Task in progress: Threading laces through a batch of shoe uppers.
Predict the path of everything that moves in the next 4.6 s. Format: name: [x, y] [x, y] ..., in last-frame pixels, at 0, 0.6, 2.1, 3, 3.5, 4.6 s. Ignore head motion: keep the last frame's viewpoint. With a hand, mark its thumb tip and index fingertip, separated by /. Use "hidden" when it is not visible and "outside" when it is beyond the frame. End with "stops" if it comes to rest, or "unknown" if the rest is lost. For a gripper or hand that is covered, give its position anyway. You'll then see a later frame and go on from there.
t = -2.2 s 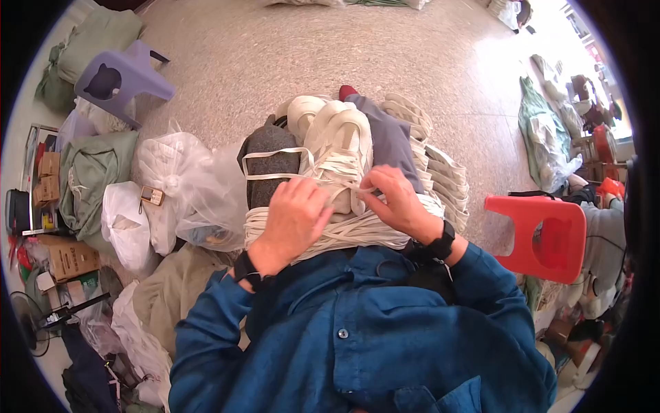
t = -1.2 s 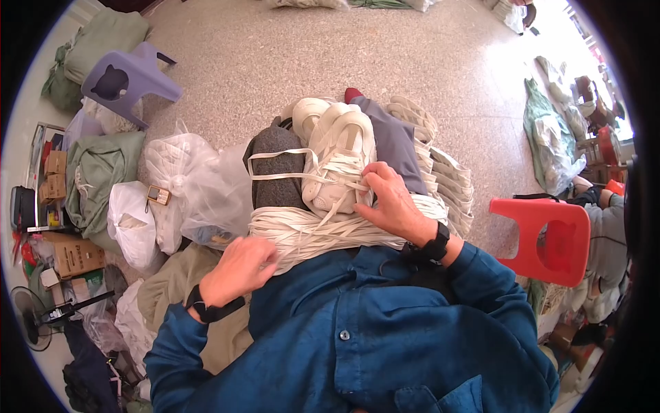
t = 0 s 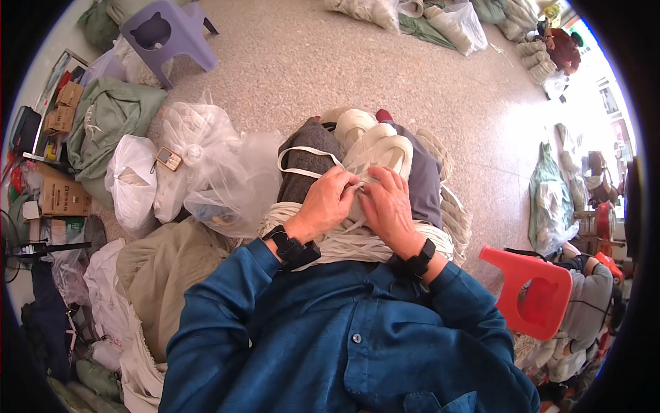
flat cream shoelace: [360, 180] [379, 192] [374, 195] [370, 191] [366, 188] [380, 184]
left hand: [354, 187]/[355, 180] [353, 199]/[346, 191] [351, 197]/[347, 190] [349, 187]/[352, 180] [350, 189]/[349, 183] [374, 209]/[375, 203]
right hand: [365, 198]/[367, 186] [479, 244]/[480, 242] [410, 238]/[421, 243] [372, 222]/[379, 208] [371, 209]/[372, 207] [374, 248]/[368, 249]

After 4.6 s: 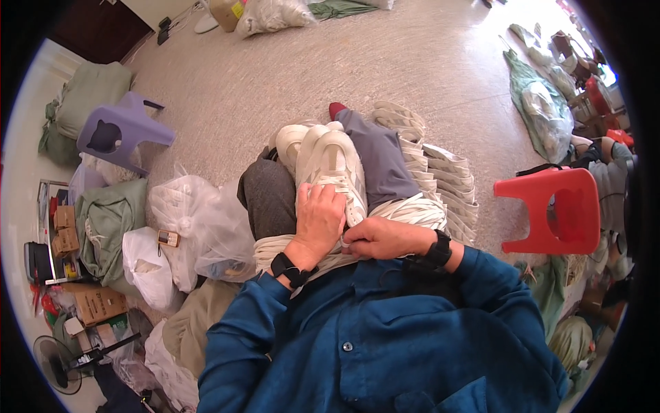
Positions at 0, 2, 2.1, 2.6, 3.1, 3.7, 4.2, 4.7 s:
flat cream shoelace: [335, 185] [327, 196] [326, 196] [328, 194] [326, 192] [326, 193] [325, 192] [321, 196]
left hand: [343, 210]/[341, 204] [305, 201]/[304, 202] [304, 202]/[302, 202] [309, 206]/[303, 206] [350, 226]/[349, 205] [347, 221]/[353, 208] [347, 213]/[351, 214] [270, 232]/[268, 227]
right hand: [354, 248]/[351, 251] [462, 160]/[455, 150] [444, 168]/[437, 162] [373, 203]/[371, 199] [366, 204]/[367, 203] [363, 204]/[368, 203] [357, 222]/[358, 202] [360, 209]/[360, 198]

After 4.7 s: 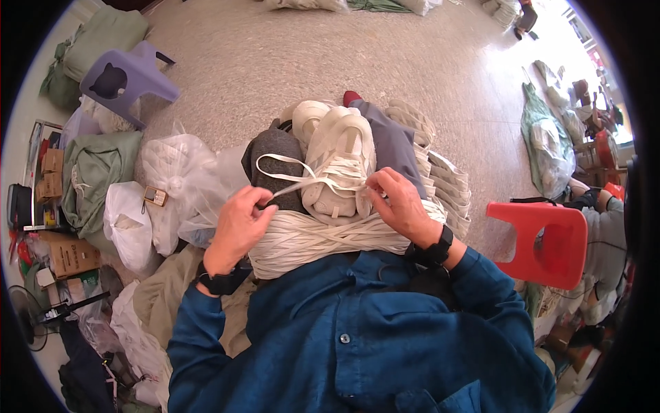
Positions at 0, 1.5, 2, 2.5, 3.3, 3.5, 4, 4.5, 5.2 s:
flat cream shoelace: [330, 178] [339, 176] [327, 176] [337, 177] [328, 175] [326, 176] [313, 167] [346, 179] [341, 182]
left hand: [270, 205]/[268, 200] [329, 195]/[331, 187] [248, 197]/[245, 194] [321, 198]/[325, 191] [314, 202]/[309, 182] [311, 200]/[309, 182] [309, 182]/[307, 180] [315, 183]/[313, 180] [318, 174]/[317, 174]
right hand: [367, 199]/[369, 188] [353, 210]/[368, 206] [360, 204]/[370, 199] [359, 205]/[370, 200] [348, 202]/[352, 175] [340, 199]/[338, 186] [318, 189]/[321, 180] [439, 206]/[441, 206] [364, 200]/[375, 192]

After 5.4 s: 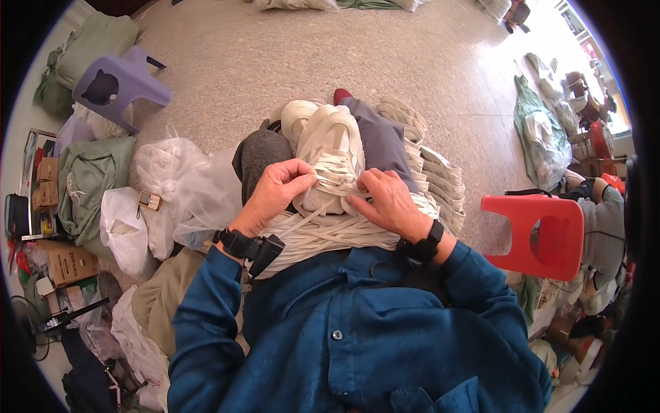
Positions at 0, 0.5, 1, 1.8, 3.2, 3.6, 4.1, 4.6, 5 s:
left hand: [314, 179]/[315, 181] [309, 177]/[305, 173] [316, 184]/[317, 182] [315, 186]/[310, 165] [267, 192]/[271, 187] [225, 171]/[233, 165] [236, 177]/[238, 179] [306, 180]/[305, 181] [306, 182]/[304, 183]
right hand: [352, 200]/[364, 189] [365, 205]/[377, 204] [398, 215]/[408, 212] [368, 228]/[369, 224] [386, 222]/[388, 221] [406, 202]/[399, 214] [451, 152]/[438, 152] [383, 187]/[380, 187] [375, 191]/[372, 190]

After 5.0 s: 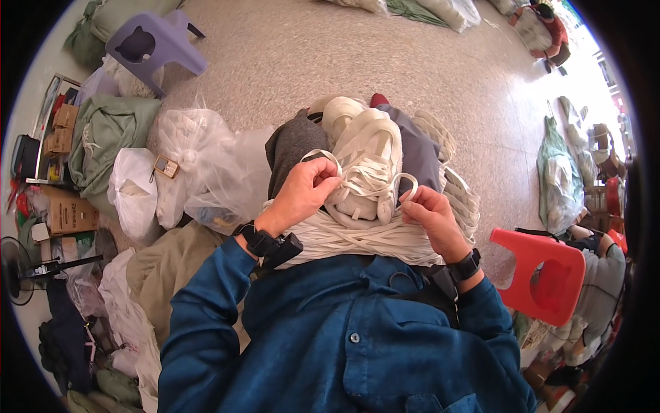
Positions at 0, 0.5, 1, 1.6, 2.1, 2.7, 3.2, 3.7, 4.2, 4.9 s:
left hand: [340, 180]/[337, 180] [341, 180]/[338, 181] [342, 185]/[338, 184] [369, 217]/[372, 208] [371, 211]/[374, 203] [372, 208]/[377, 198] [374, 206]/[376, 200] [315, 220]/[311, 221] [358, 200]/[359, 207] [340, 201]/[335, 193]
right hand: [406, 203]/[403, 201] [402, 202]/[400, 199] [400, 202]/[398, 200] [389, 203]/[386, 198] [389, 202]/[388, 199] [386, 203]/[393, 201] [386, 205]/[391, 201] [379, 209]/[383, 203] [375, 217]/[381, 210] [377, 213]/[383, 202]

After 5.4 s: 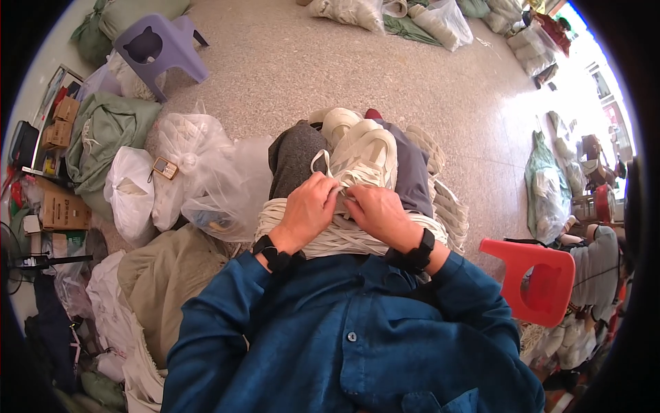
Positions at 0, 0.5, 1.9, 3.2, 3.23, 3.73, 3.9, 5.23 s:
left hand: [336, 193]/[336, 186] [334, 191]/[331, 189] [335, 180]/[335, 178] [337, 171]/[338, 172] [340, 181]/[339, 182] [333, 167]/[337, 162] [338, 171]/[341, 169] [336, 196]/[335, 181]
right hand: [346, 202]/[355, 201] [369, 218]/[375, 219] [372, 227]/[375, 226] unknown

